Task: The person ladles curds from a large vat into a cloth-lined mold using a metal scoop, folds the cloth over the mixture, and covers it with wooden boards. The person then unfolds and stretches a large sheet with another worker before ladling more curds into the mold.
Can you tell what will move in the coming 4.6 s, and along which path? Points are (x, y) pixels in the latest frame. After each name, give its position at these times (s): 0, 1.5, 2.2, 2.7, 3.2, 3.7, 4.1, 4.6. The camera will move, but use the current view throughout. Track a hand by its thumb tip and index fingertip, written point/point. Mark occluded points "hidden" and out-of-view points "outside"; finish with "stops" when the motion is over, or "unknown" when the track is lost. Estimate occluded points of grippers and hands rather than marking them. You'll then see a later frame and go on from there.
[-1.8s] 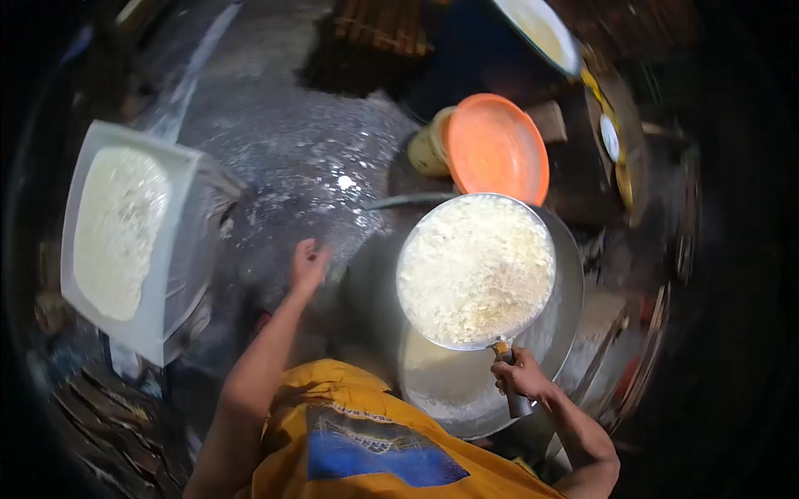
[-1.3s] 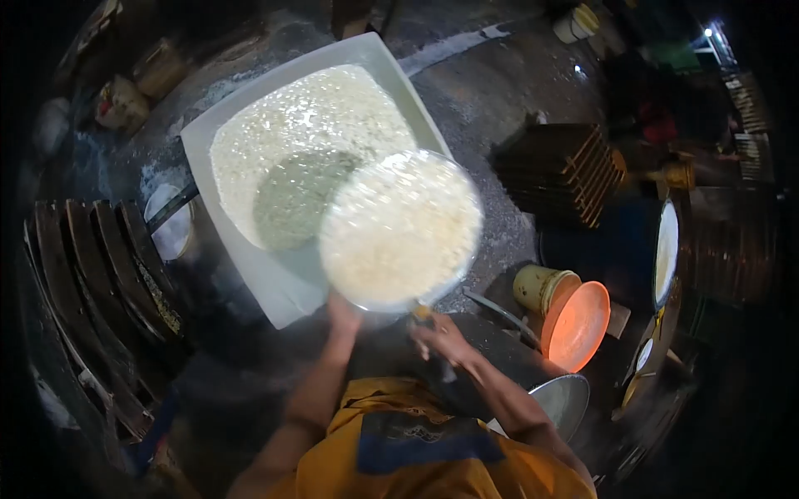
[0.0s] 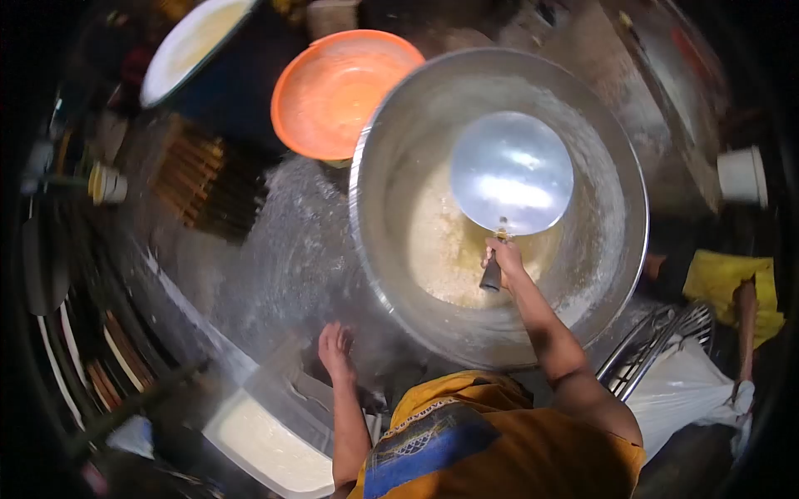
round metal scoop with handle: (511, 175) (443, 216) (398, 288) (429, 407) (304, 406) outside (618, 102) (545, 107)
left hand: (335, 333)/(334, 327) (394, 251)/(379, 247) (339, 380)/(339, 375) (489, 367)/(479, 344) (431, 358)/(424, 353) (393, 366)/(407, 343) (535, 106)/(508, 112) (528, 85)/(502, 75)
right hand: (490, 243)/(493, 245) (475, 268)/(470, 264) (516, 366)/(519, 361) (561, 375)/(561, 369) (363, 373)/(355, 359) (564, 12)/(560, 11) (606, 135)/(609, 140) (546, 135)/(547, 138)

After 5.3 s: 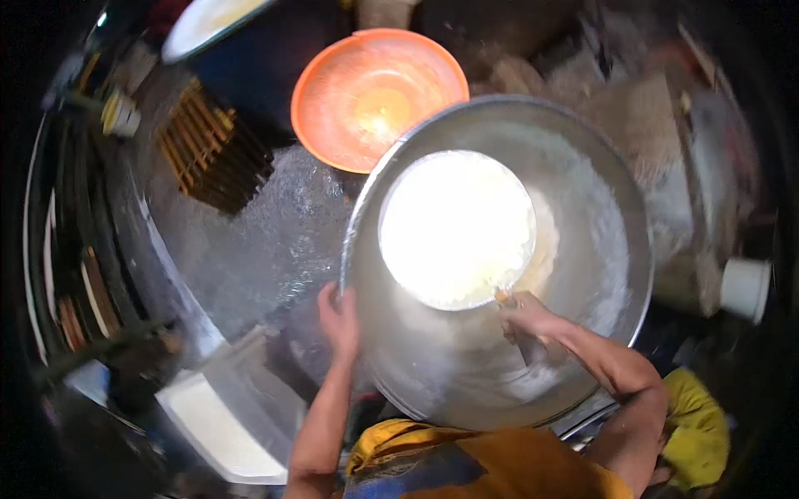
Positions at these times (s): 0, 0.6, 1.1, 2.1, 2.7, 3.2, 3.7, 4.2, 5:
round metal scoop with handle: (457, 231) (409, 281) (299, 346) (606, 19) (555, 160) (540, 176) (608, 122) (622, 69) (307, 400)
left hand: (348, 292)/(336, 287) (359, 383)/(358, 379) (393, 336)/(390, 325) (430, 220)/(426, 223) (563, 96)/(545, 88) (549, 98)/(529, 87) (547, 87)/(532, 88) (469, 287)/(469, 282) (443, 374)/(435, 356)
right hand: (499, 318)/(502, 318) (523, 336)/(521, 333) (379, 337)/(386, 335) (621, 101)/(621, 105) (576, 190)/(577, 192) (571, 217)/(566, 216) (657, 180)/(654, 179) (711, 155)/(708, 154) (384, 380)/(385, 371)

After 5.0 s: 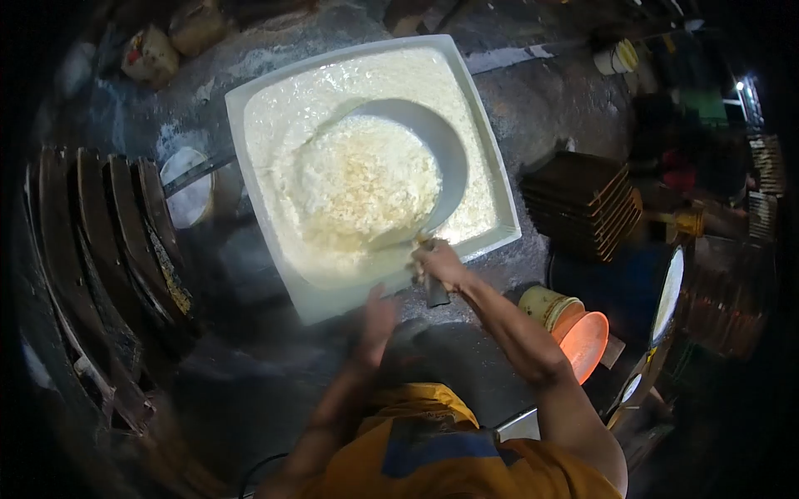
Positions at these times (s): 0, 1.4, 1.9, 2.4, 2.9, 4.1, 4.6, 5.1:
round metal scoop with handle: (385, 175) (447, 406) (451, 437) (557, 443) (549, 332) (670, 381) (474, 424) (455, 432)
left hand: (384, 288)/(392, 280) (543, 382)/(548, 369) (544, 390)/(546, 378) (542, 386)/(540, 375) (419, 338)/(423, 334) (432, 302)/(418, 300) (555, 408)/(553, 394) (554, 393)/(556, 382)
right hand: (418, 253)/(418, 253) (462, 393)/(462, 394) (449, 424)/(446, 424) (525, 452)/(525, 453) (514, 408)/(513, 408) (619, 401)/(618, 398) (491, 406)/(490, 406) (459, 417)/(458, 418)

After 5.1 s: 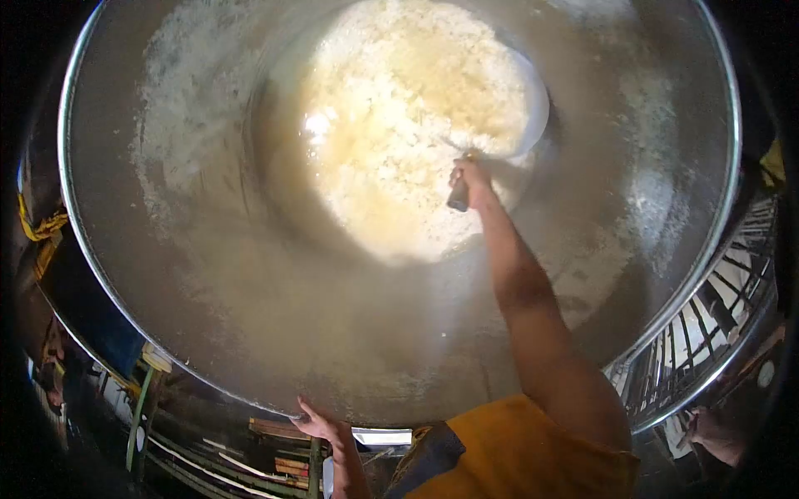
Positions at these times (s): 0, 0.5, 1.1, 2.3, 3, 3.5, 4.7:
round metal scoop with handle: (489, 102) (368, 31) (293, 486) outside (442, 175) outside outside
left hand: (299, 398)/(293, 395) (294, 398)/(288, 392) (385, 431)/(384, 421) (410, 439)/(405, 431) (207, 428)/(209, 408) (233, 418)/(230, 418) (363, 461)/(365, 444)
right hand: (454, 162)/(458, 165) (415, 166)/(422, 168) outside outside (354, 210)/(365, 195) (383, 66)/(391, 67) outside

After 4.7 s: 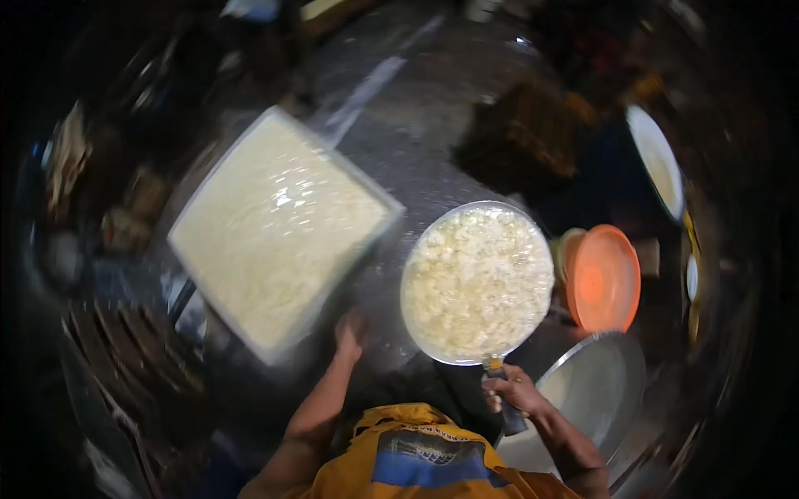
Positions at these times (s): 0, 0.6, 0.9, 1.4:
round metal scoop with handle: (478, 283) (336, 241) (345, 229) (708, 235)
left hand: (343, 298)/(346, 298) (388, 307)/(399, 304) (380, 307)/(389, 303) (368, 289)/(383, 297)
right hand: (469, 365)/(471, 364) (374, 294)/(378, 295) (388, 274)/(394, 273) (638, 292)/(638, 292)

